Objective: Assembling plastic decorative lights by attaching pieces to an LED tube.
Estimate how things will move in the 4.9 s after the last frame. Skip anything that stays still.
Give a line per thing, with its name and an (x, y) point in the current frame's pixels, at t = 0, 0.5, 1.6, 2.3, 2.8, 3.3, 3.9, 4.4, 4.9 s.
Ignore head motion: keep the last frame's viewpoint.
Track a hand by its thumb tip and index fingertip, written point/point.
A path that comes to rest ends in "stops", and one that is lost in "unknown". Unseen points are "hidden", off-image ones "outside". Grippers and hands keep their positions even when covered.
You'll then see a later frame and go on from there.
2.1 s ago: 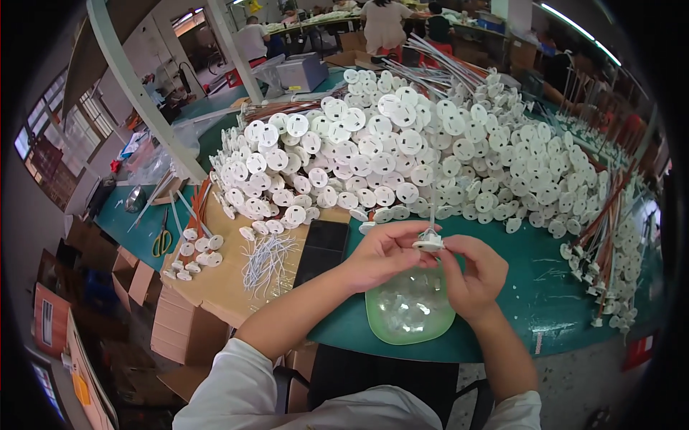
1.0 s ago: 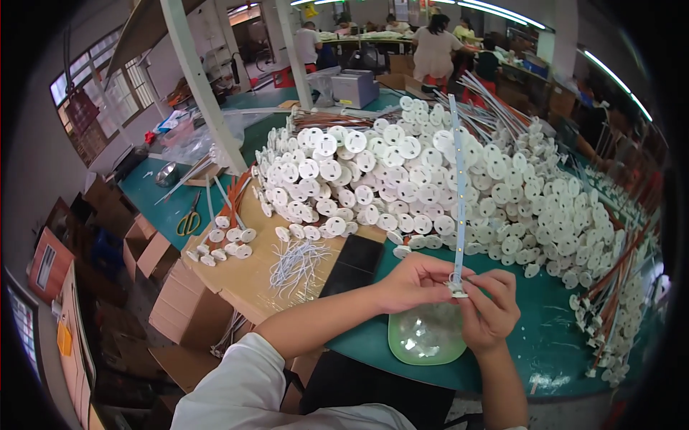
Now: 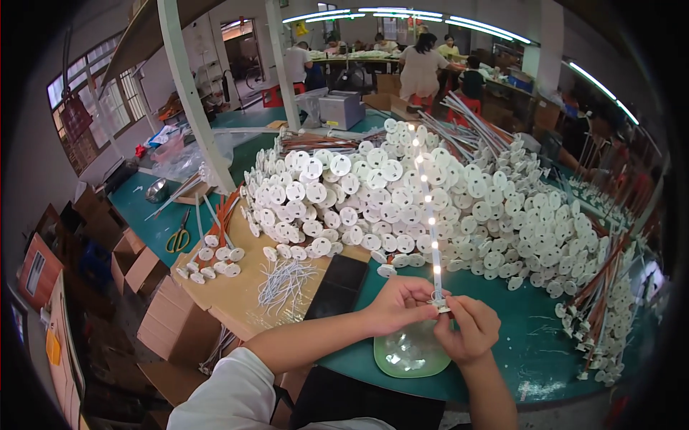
LED strip with round white base: (432, 226) (434, 215) (350, 248) (360, 245) (363, 247) (372, 254) (379, 265) stops
small clear plastic tab: hidden hidden hidden (417, 325) (422, 309) (438, 297) (436, 300) (435, 302) (431, 310)
left hand: (431, 314)/(445, 298) (429, 302)/(447, 285) (423, 273)/(422, 243) (426, 277)/(428, 249) (424, 284)/(429, 257) (425, 293)/(433, 266) (421, 308)/(432, 275) (422, 314)/(434, 279) (419, 320)/(435, 286)
right hand: (445, 309)/(449, 299) (453, 301)/(453, 294) (406, 353)/(400, 342) (424, 326)/(419, 322) (428, 315)/(424, 307) (446, 298)/(447, 290) (444, 305)/(449, 302) (440, 308)/(445, 305) (437, 315)/(442, 309)

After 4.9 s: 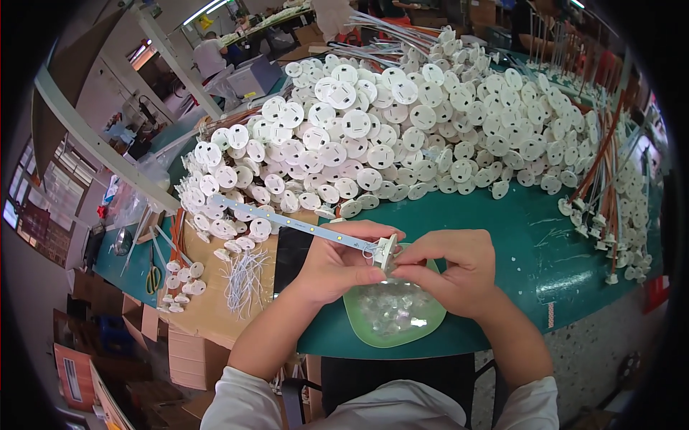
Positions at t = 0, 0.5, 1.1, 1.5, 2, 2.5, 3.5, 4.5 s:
LED strip with round white base: (312, 229) (308, 236) (302, 234) (306, 226) (257, 199) (147, 248) (160, 252) hidden
small clear plastic tab: (392, 264) (399, 253) (398, 248) (391, 243) hidden hidden hidden hidden
left hand: (382, 280)/(391, 230) (392, 271)/(392, 220) (391, 266)/(390, 221) (385, 253)/(382, 208) (366, 216)/(355, 184) (179, 290)/(171, 295) (183, 287)/(171, 284) (365, 220)/(379, 215)
right hand: (403, 268)/(405, 259) (409, 255)/(406, 252) (407, 251)/(403, 250) (402, 245)/(398, 236) (414, 228)/(409, 216) (422, 225)/(415, 224) (419, 231)/(408, 228) (581, 213)/(584, 216)

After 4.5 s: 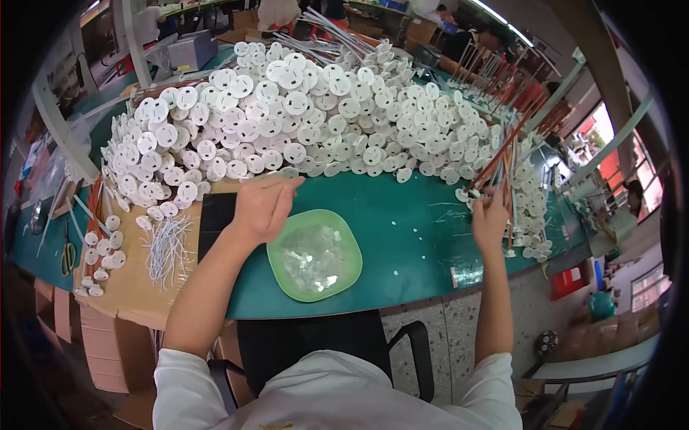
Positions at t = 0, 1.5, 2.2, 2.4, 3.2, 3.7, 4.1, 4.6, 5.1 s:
LED strip with round white base: (498, 163) (297, 123) (300, 137) (269, 139) (222, 151) (221, 150) (217, 150) (220, 151) (228, 160)
small clear plastic tab: hidden hidden hidden hidden hidden hidden hidden (300, 253) (312, 221)
left hand: (288, 184)/(299, 182) (314, 207)/(329, 186) (315, 217)/(326, 199) (311, 187)/(307, 168) (308, 190)/(290, 174) (308, 193)/(291, 178) (304, 186)/(286, 173) (304, 192)/(289, 175) (298, 199)/(291, 173)
right hand: (476, 196)/(479, 199) (323, 213)/(324, 201) (334, 218)/(334, 211) (328, 206)/(340, 189) (313, 255)/(311, 249) (310, 261)/(307, 255) (308, 254)/(304, 242) (309, 259)/(306, 254) (318, 224)/(312, 216)

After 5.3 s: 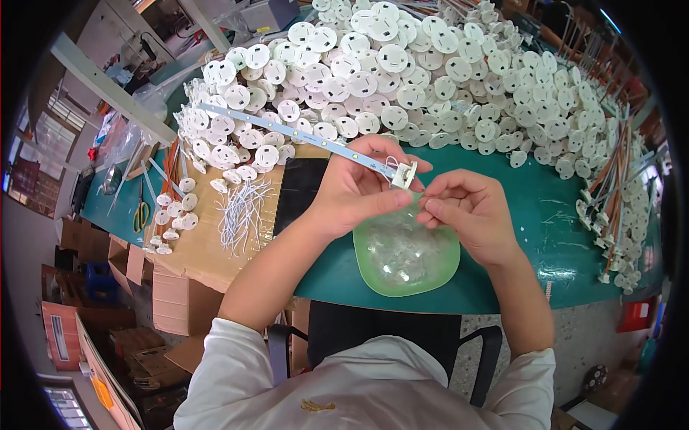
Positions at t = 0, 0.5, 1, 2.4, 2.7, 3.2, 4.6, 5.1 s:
LED strip with round white base: (318, 141) (330, 170) (340, 175) (348, 167) (341, 167) (344, 168) (320, 198) (289, 188)
left hand: (409, 199)/(401, 158) (409, 214)/(409, 164) (398, 207)/(398, 160) (398, 210)/(404, 165) (406, 211)/(408, 170) (405, 216)/(410, 173) (451, 222)/(446, 191) (336, 172)/(337, 175)
right hand: (428, 204)/(425, 195) (442, 190)/(440, 180) (430, 209)/(430, 202) (427, 212)/(431, 206) (432, 207)/(437, 207) (432, 207)/(436, 205) (459, 177)/(449, 191) (455, 179)/(456, 186)

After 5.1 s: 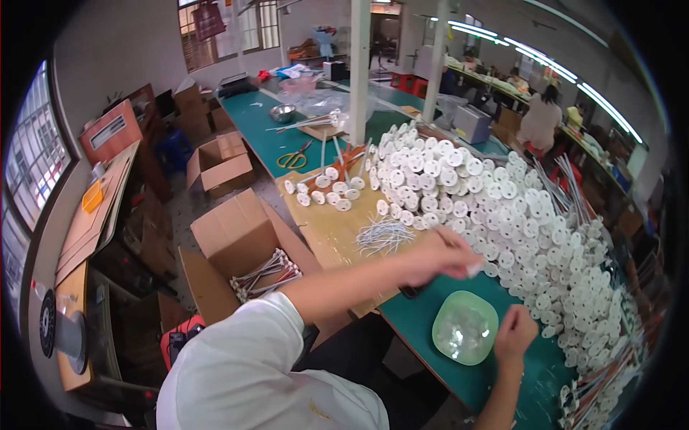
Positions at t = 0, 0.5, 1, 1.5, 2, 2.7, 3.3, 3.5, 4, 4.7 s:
LED strip with round white base: (444, 246) (319, 133) (319, 157) hidden hidden hidden hidden hidden hidden hidden
LED strip with round white base: hidden hidden hidden hidden (606, 364) (529, 226) (530, 237) (529, 235) (506, 231) (475, 217)
left hand: (474, 257)/(469, 259) (323, 178)/(312, 172) (338, 146)/(322, 143) (495, 250)/(487, 250) (480, 261)/(471, 260) (505, 286)/(519, 285) (494, 291)/(506, 290) (495, 291)/(509, 286) (497, 274)/(508, 262) (495, 268)/(502, 251)
right hand: (510, 309)/(508, 313) (516, 300)/(514, 309) (508, 304)/(507, 315) (529, 330)/(531, 329) (593, 367)/(588, 375) (523, 285)/(532, 275) (500, 303)/(506, 291) (504, 298)/(509, 289) (492, 304)/(499, 297) (470, 320)/(469, 311)

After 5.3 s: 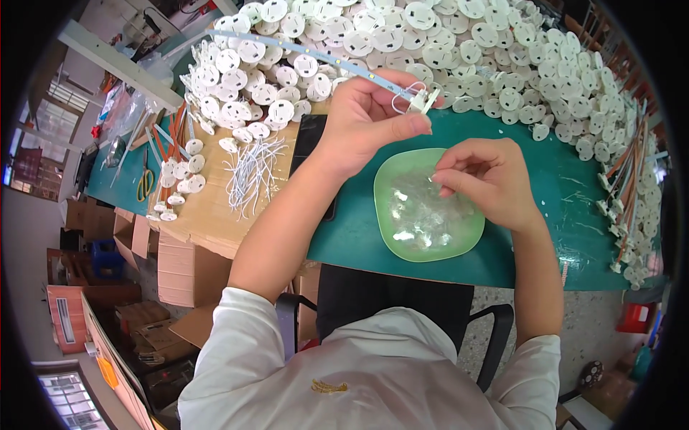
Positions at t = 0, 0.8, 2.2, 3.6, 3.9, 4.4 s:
LED strip with round white base: (339, 63) (343, 119) (337, 128) (346, 134) (304, 76) (139, 162)
small clear plastic tab: (432, 177) (444, 157) (440, 156) (450, 157) hidden hidden
left hand: (419, 122)/(421, 88) (430, 171)/(418, 109) (435, 184)/(425, 124) (443, 179)/(428, 127) (349, 95)/(332, 71) (154, 194)/(147, 192)
right hand: (442, 176)/(438, 173) (453, 167)/(462, 160) (453, 165)/(456, 162) (455, 165)/(462, 160) (479, 134)/(478, 127) (449, 138)/(449, 137)

